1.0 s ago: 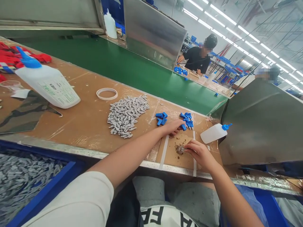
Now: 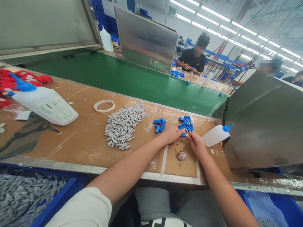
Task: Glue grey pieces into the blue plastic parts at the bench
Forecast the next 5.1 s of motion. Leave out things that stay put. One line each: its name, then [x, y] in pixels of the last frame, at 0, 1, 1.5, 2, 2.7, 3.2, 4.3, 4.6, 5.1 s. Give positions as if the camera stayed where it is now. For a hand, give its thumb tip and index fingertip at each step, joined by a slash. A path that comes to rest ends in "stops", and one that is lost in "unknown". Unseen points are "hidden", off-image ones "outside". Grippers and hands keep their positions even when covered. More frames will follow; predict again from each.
small grey plastic piece: [187, 134] [182, 140] [182, 140] hidden hidden hidden hidden hidden hidden
small grey plastic piece: hidden hidden hidden hidden [141, 103] [154, 94] [184, 154] [183, 154] [194, 135]
blue plastic part: hidden hidden hidden hidden hidden [172, 121] [181, 131] [182, 127] [185, 133]
left hand: [185, 128]/[178, 138] [181, 120]/[185, 130] [185, 122]/[187, 129] [168, 125]/[166, 122] [171, 125]/[171, 124] [172, 124]/[172, 120] [185, 125]/[184, 129] [187, 129]/[185, 128] [188, 136]/[187, 134]
right hand: [187, 136]/[187, 139] [183, 139]/[185, 146] [183, 140]/[184, 147] [182, 131]/[185, 136] [144, 103]/[141, 105] [152, 96]/[155, 98] [188, 156]/[183, 155] [187, 156]/[181, 157] [198, 136]/[196, 135]

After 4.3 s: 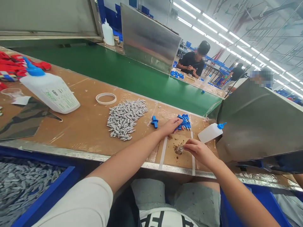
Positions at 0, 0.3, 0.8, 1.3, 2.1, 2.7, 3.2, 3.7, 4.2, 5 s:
small grey plastic piece: [181, 148] [181, 147] [191, 131] [191, 130] [187, 133] [183, 134] [181, 136] [185, 135] [186, 136] [189, 134]
blue plastic part: [179, 127] [180, 124] [183, 129] [183, 127] [181, 131] [180, 133] [179, 134] [183, 134] [184, 134] [187, 133]
left hand: [184, 121]/[183, 125] [186, 125]/[183, 125] [186, 132]/[184, 130] [185, 129]/[183, 129] [182, 128]/[177, 137] [182, 126]/[175, 139] [183, 128]/[175, 139] [184, 127]/[179, 140] [187, 126]/[181, 140] [189, 129]/[182, 140]
right hand: [185, 149]/[181, 149] [184, 149]/[179, 150] [195, 132]/[193, 131] [194, 132]/[192, 131] [189, 135]/[186, 134] [183, 136]/[182, 140] [181, 137]/[182, 142] [186, 137]/[186, 143] [186, 137]/[187, 143] [189, 134]/[188, 141]

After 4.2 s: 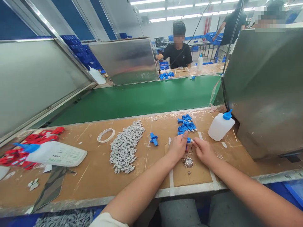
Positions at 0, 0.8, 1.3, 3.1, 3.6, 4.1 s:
small grey plastic piece: hidden hidden hidden [140, 123] [188, 143] [188, 159]
blue plastic part: hidden hidden hidden hidden [179, 130] [186, 136]
left hand: [187, 131]/[187, 148] [191, 133]/[189, 148] [191, 136]/[185, 151] [192, 139]/[193, 131] [184, 135]/[184, 125] [190, 141]/[191, 134]
right hand: [192, 142]/[196, 148] [194, 138]/[197, 146] [192, 140]/[197, 147] [138, 123]/[141, 123] [189, 144]/[190, 141] [192, 161]/[188, 161]

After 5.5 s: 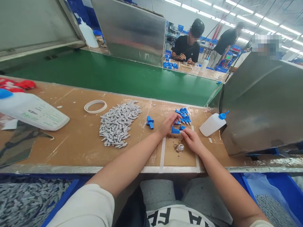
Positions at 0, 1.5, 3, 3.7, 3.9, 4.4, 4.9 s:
small grey plastic piece: hidden hidden [137, 103] [193, 124] [196, 126] [195, 132] [193, 139]
blue plastic part: hidden [164, 117] hidden hidden [183, 121] [180, 123] [181, 124]
left hand: [178, 116]/[182, 120] [163, 111]/[164, 112] [178, 126]/[177, 125] [181, 130]/[182, 126] [185, 126]/[183, 122] [184, 126]/[183, 121] [183, 120]/[183, 124]
right hand: [182, 132]/[185, 138] [182, 123]/[185, 127] [136, 105]/[138, 103] [197, 121]/[193, 122] [201, 128]/[196, 127] [199, 134]/[193, 133] [193, 140]/[190, 138]

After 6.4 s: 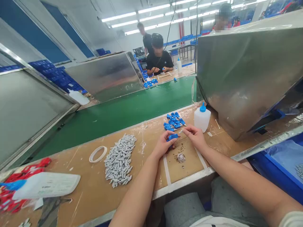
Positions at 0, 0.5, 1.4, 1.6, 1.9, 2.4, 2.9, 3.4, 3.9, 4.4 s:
small grey plastic piece: [180, 132] [180, 133] [178, 135] [178, 137] [177, 140] [176, 143] [177, 144] [177, 143] hidden hidden
blue plastic part: [173, 137] [173, 137] [172, 137] [172, 139] [171, 141] [171, 144] [172, 144] [173, 145] [174, 128] hidden
blue plastic part: hidden hidden hidden hidden hidden [165, 135] [170, 135] [170, 136] [159, 139] [164, 135]
left hand: [178, 139]/[175, 136] [177, 139]/[174, 137] [176, 139]/[174, 136] [175, 141]/[175, 140] [175, 139]/[174, 145] [157, 126]/[164, 131] [164, 127]/[170, 132] [167, 129]/[171, 134] [158, 130]/[157, 129] [172, 133]/[174, 135]
right hand: [183, 130]/[183, 133] [183, 132]/[182, 134] [180, 133]/[182, 137] [180, 137]/[181, 139] [178, 140]/[180, 142] [176, 142]/[180, 146] [177, 144]/[182, 147] [177, 142]/[182, 146] [174, 125]/[179, 131] [173, 124]/[174, 133]

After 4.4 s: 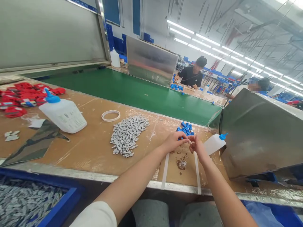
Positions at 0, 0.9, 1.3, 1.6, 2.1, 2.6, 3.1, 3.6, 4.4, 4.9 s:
blue plastic part: [180, 137] [183, 137] [184, 137] [186, 143] [187, 145] [189, 148] [186, 150] [187, 150] [186, 144] hidden
small grey plastic piece: [191, 142] [185, 162] [184, 161] [197, 150] [195, 148] [193, 150] [188, 152] [190, 153] hidden hidden
pile of blue plastic parts with grey tips: [186, 130] [186, 130] [186, 130] [186, 130] [186, 130] [186, 130] [186, 130] [186, 130] [188, 131] [186, 123]
left hand: [189, 140]/[188, 142] [183, 130]/[183, 134] [189, 137]/[189, 137] [191, 145]/[189, 143] [190, 147]/[188, 145] [193, 140]/[189, 143] [187, 129]/[189, 140] [190, 134]/[188, 143] [189, 150]/[192, 138] [193, 130]/[193, 122]
right hand: [195, 134]/[186, 140] [187, 164]/[192, 169] [187, 163]/[193, 165] [198, 149]/[200, 156] [196, 148]/[199, 155] [194, 151]/[196, 157] [189, 152]/[191, 158] [189, 152]/[191, 157] [197, 144]/[193, 146] [189, 153]/[186, 156]

